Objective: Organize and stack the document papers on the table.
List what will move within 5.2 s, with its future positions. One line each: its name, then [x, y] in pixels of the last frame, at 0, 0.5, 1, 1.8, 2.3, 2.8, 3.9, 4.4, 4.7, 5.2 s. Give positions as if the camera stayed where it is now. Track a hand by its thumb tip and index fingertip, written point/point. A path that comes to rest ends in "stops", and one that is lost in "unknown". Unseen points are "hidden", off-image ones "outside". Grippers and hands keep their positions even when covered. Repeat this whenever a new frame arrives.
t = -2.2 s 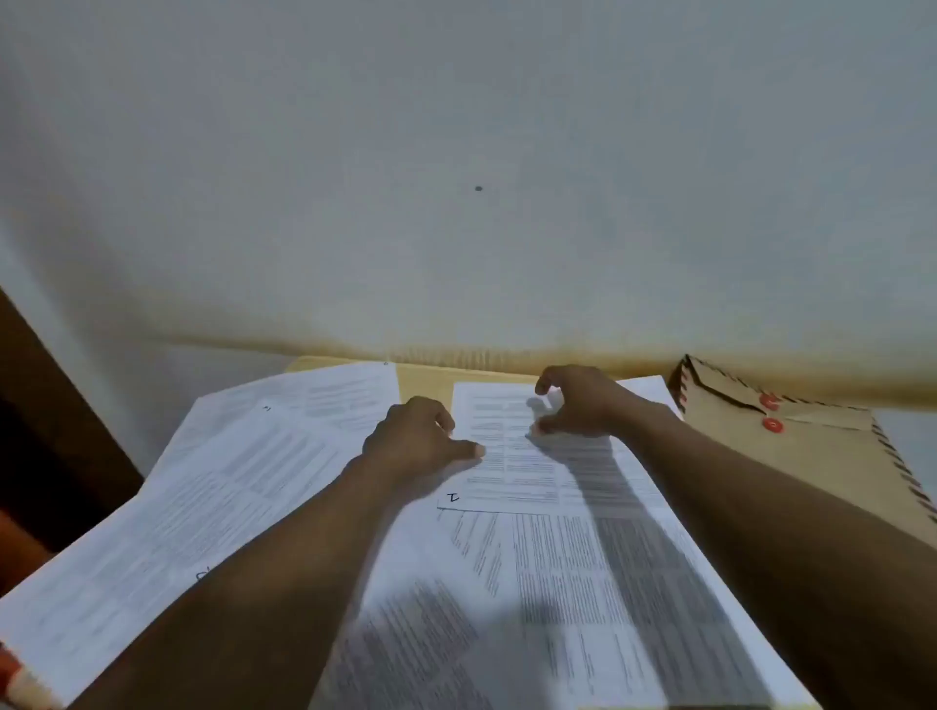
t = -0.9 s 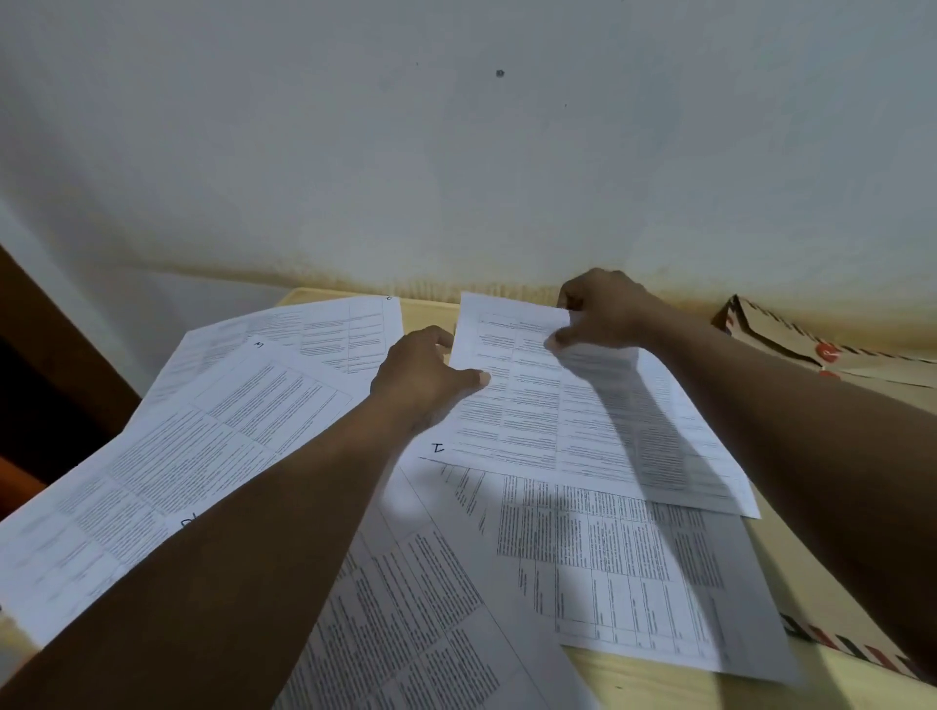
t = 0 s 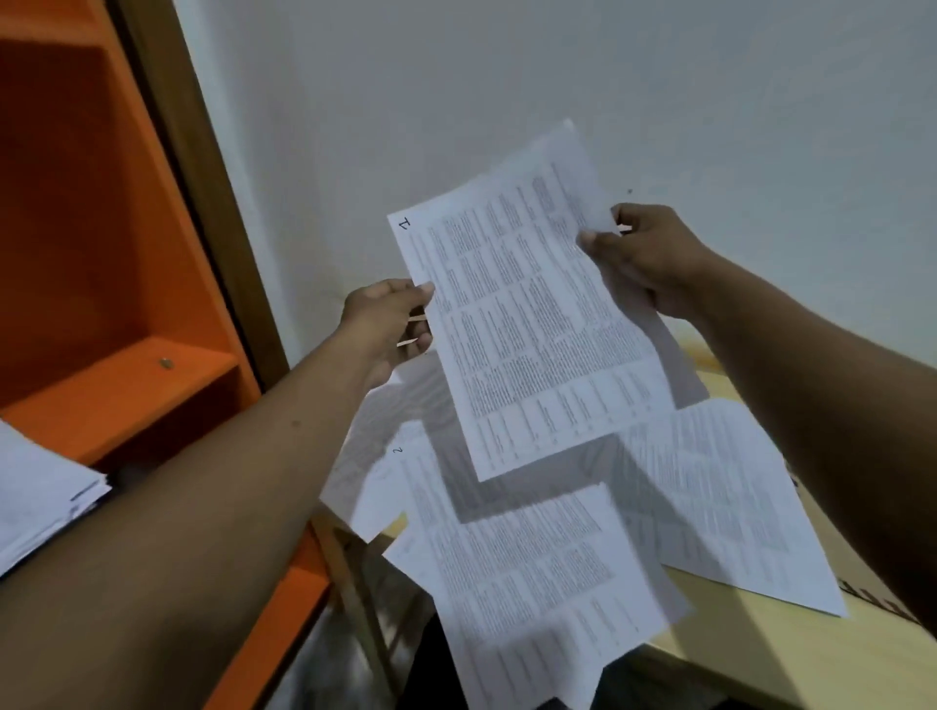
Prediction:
printed sheet numbered 1: [534, 310] [535, 458] [520, 578] [528, 570] [523, 559] [489, 597] [468, 607] [458, 609] [461, 611] [463, 592]
printed sheet numbered 2: [501, 564] [501, 564] [462, 533] [407, 491] [402, 465] [392, 467] [406, 468] [407, 466] [408, 466] [409, 440]
left hand: [435, 291]/[429, 293] [428, 400]/[423, 408] [427, 481]/[428, 491] [404, 496]/[399, 514] [410, 472]/[404, 487] [388, 506]/[387, 504] [391, 505]/[389, 506] [394, 504]/[391, 509] [394, 505]/[392, 512] [403, 476]/[394, 485]
right hand: [581, 236]/[582, 242] [560, 391]/[558, 389] [462, 429]/[467, 426] [425, 443]/[425, 437] [427, 432]/[442, 430] [433, 445]/[434, 433] [452, 457]/[451, 431] [456, 458]/[459, 441] [458, 459]/[473, 445] [461, 423]/[467, 425]

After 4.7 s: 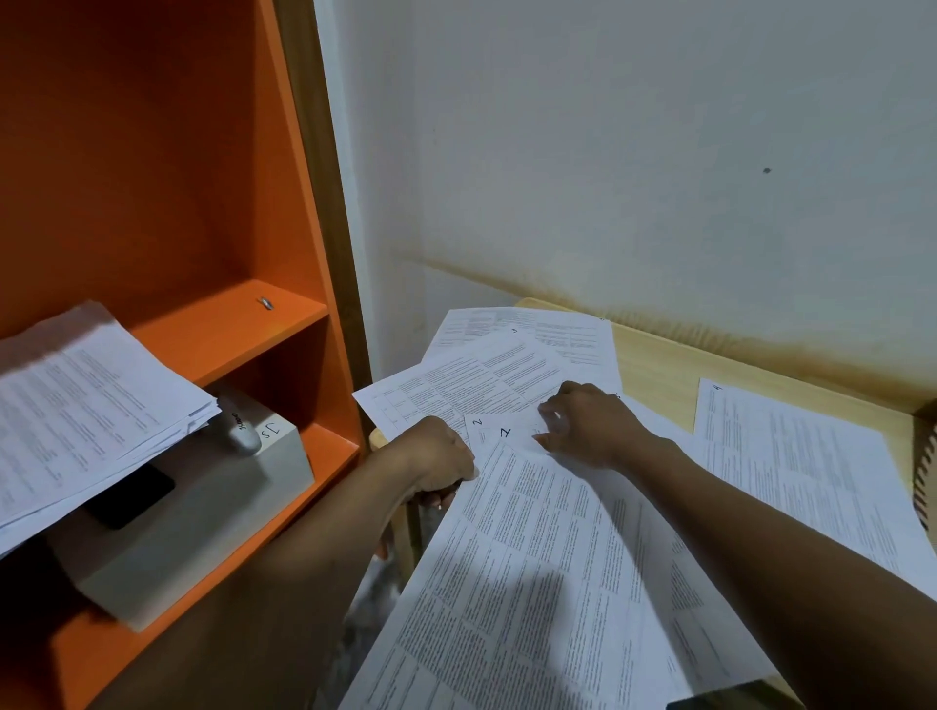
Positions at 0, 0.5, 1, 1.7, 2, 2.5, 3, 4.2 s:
printed sheet numbered 1: [527, 586] [533, 567] [549, 527] [539, 531] [535, 530] [540, 530] [537, 527] [534, 521]
printed sheet numbered 2: [482, 435] [488, 409] [550, 356] hidden hidden hidden hidden hidden
left hand: [470, 470]/[467, 476] [482, 444]/[474, 450] [506, 394]/[503, 398] [515, 403]/[508, 403] [511, 405]/[507, 397] [514, 388]/[509, 394] [507, 380]/[511, 383] [498, 379]/[514, 372]
right hand: [535, 436]/[550, 424] [544, 400]/[550, 403] [580, 368]/[592, 381] [567, 375]/[565, 385] [565, 375]/[568, 386] [572, 369]/[565, 378] [569, 366]/[562, 369] [576, 371]/[566, 362]

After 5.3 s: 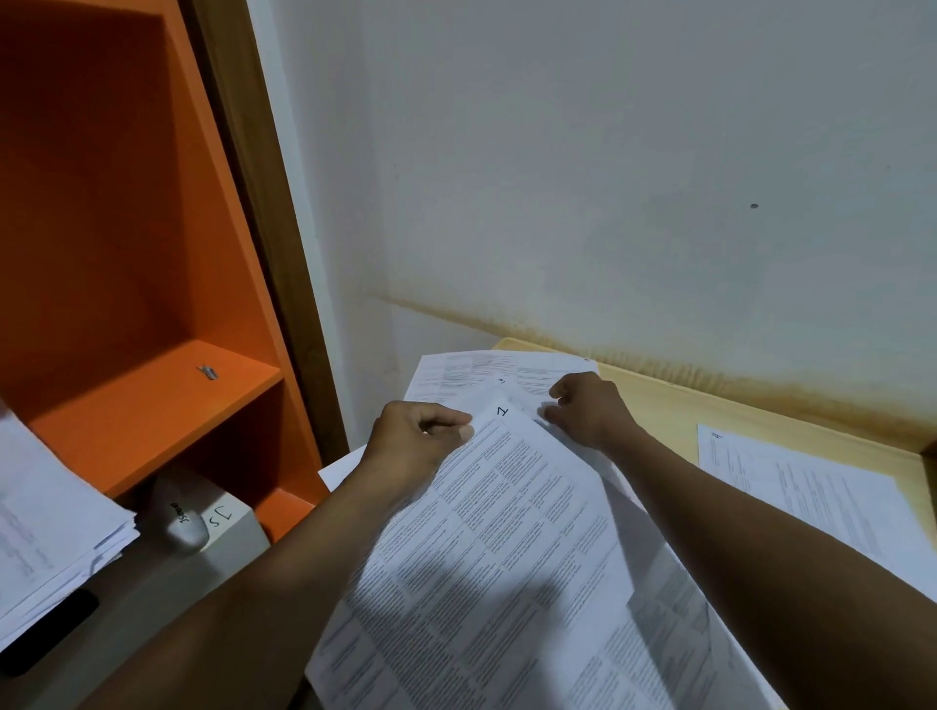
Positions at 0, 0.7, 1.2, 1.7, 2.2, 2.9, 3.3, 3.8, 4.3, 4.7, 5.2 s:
printed sheet numbered 1: [471, 571] [456, 566] [453, 568] [444, 563] [467, 530] [427, 482] [413, 506] [431, 613] [502, 629] [529, 608] [578, 625]
printed sheet numbered 3: [483, 398] [483, 398] [479, 398] [475, 393] [521, 363] [536, 356] [545, 384] hidden hidden hidden hidden
left hand: [470, 431]/[470, 421] [456, 446]/[459, 435] [450, 450]/[454, 438] [447, 446]/[451, 435] [460, 412]/[462, 401] [448, 335]/[457, 329] [444, 346]/[449, 337] [457, 457]/[458, 444] [516, 480]/[518, 464] [531, 464]/[529, 453] [571, 460]/[577, 453]
right hand: [539, 410]/[551, 399] [524, 426]/[545, 391] [521, 420]/[540, 393] [498, 430]/[534, 378] [560, 387]/[543, 394] [544, 391]/[521, 391] [529, 401]/[505, 408] [532, 480]/[518, 490] [583, 491]/[559, 507] [607, 470]/[578, 452] [660, 470]/[616, 450]

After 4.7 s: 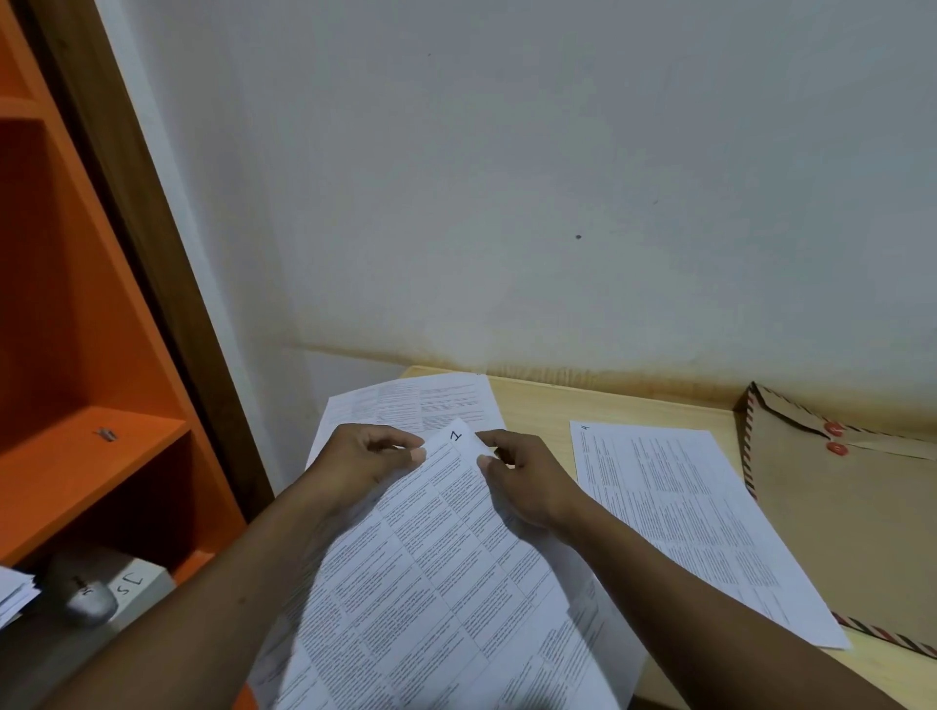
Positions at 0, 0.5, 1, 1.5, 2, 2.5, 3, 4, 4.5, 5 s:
printed sheet numbered 1: [432, 586] [474, 589] [502, 586] [531, 573] [530, 568] [538, 550] [560, 544] [552, 545] [550, 546] [540, 553]
printed sheet numbered 4: [685, 520] [685, 520] [685, 520] [685, 520] [680, 542] [660, 515] [601, 424] hidden hidden hidden
left hand: [422, 462]/[421, 454] [456, 454]/[460, 447] [480, 464]/[487, 446] [516, 465]/[522, 447] [519, 460]/[523, 443] [531, 446]/[535, 429] [557, 441]/[560, 422] [548, 436]/[550, 421] [545, 441]/[548, 422] [541, 441]/[542, 426]
right hand: [485, 456]/[462, 447] [525, 449]/[490, 439] [561, 450]/[527, 439] [594, 442]/[571, 443] [608, 439]/[604, 423] [623, 425]/[615, 427] [637, 413]/[620, 394] [620, 432]/[603, 431] [616, 435]/[598, 426] [609, 440]/[591, 432]

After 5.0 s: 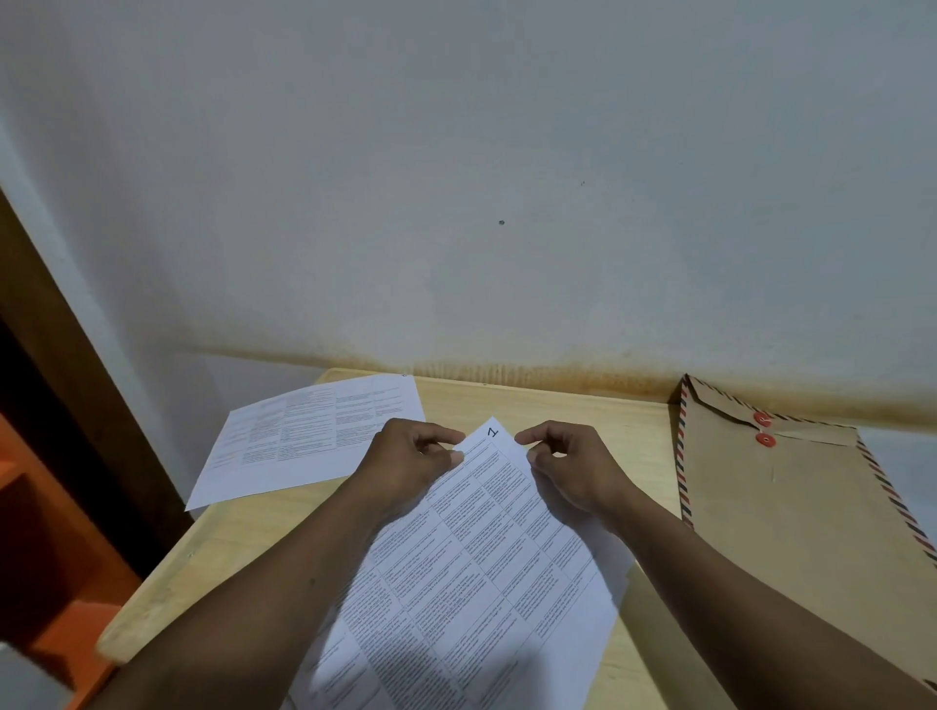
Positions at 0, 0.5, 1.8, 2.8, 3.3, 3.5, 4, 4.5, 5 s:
printed sheet numbered 1: [461, 586] [436, 602] [389, 663] [423, 629] [408, 624] [386, 612] [306, 591] [350, 609] [386, 594]
printed sheet numbered 5: [615, 564] [615, 564] [480, 516] hidden hidden hidden hidden hidden hidden
printed sheet numbered 6: [307, 435] [307, 435] [307, 435] [307, 435] [307, 435] [307, 435] [325, 412] [429, 452] [464, 459]
left hand: [462, 458]/[464, 439] [435, 475]/[437, 459] [396, 525]/[404, 504] [424, 485]/[428, 474] [417, 474]/[423, 470] [394, 471]/[410, 466] [302, 457]/[306, 441] [354, 463]/[363, 450] [396, 456]/[401, 447]
right hand: [538, 449]/[518, 442] [513, 462]/[493, 459] [500, 525]/[506, 511] [486, 486]/[480, 498] [472, 484]/[459, 505] [455, 472]/[449, 496] [414, 457]/[406, 453] [473, 488]/[481, 469] [498, 499]/[505, 454]

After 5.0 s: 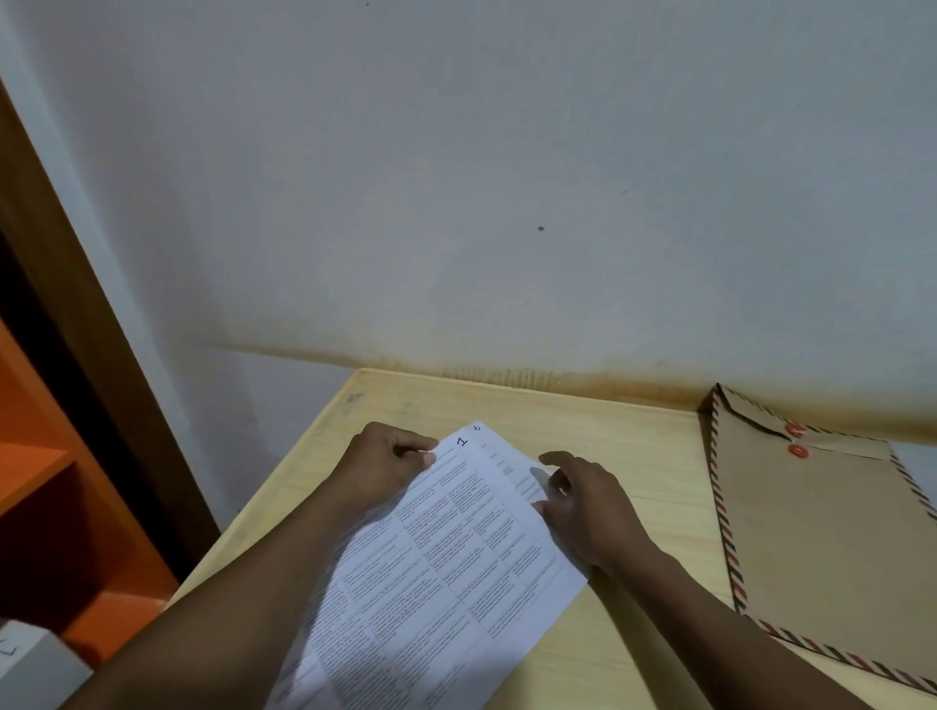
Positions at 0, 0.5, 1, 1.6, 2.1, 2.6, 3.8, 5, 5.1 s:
printed sheet numbered 1: [425, 593] [459, 594] [473, 572] [492, 572] [495, 581] [485, 579] [485, 576] [472, 553] [471, 555]
printed sheet numbered 6: [505, 461] [512, 438] [523, 434] [516, 419] hidden hidden hidden hidden hidden
left hand: [433, 456]/[439, 448] [448, 467]/[453, 457] [464, 443]/[475, 431] [493, 444]/[500, 431] [495, 450]/[501, 434] [479, 443]/[491, 435] [489, 442]/[499, 426] [459, 405]/[466, 388] [459, 405]/[466, 387]
right hand: [535, 502]/[541, 457] [539, 457]/[549, 472] [574, 484]/[554, 500] [547, 454]/[543, 471] [549, 456]/[554, 486] [546, 460]/[535, 449] [554, 448]/[540, 438] [601, 488]/[581, 463] [600, 488]/[582, 459]

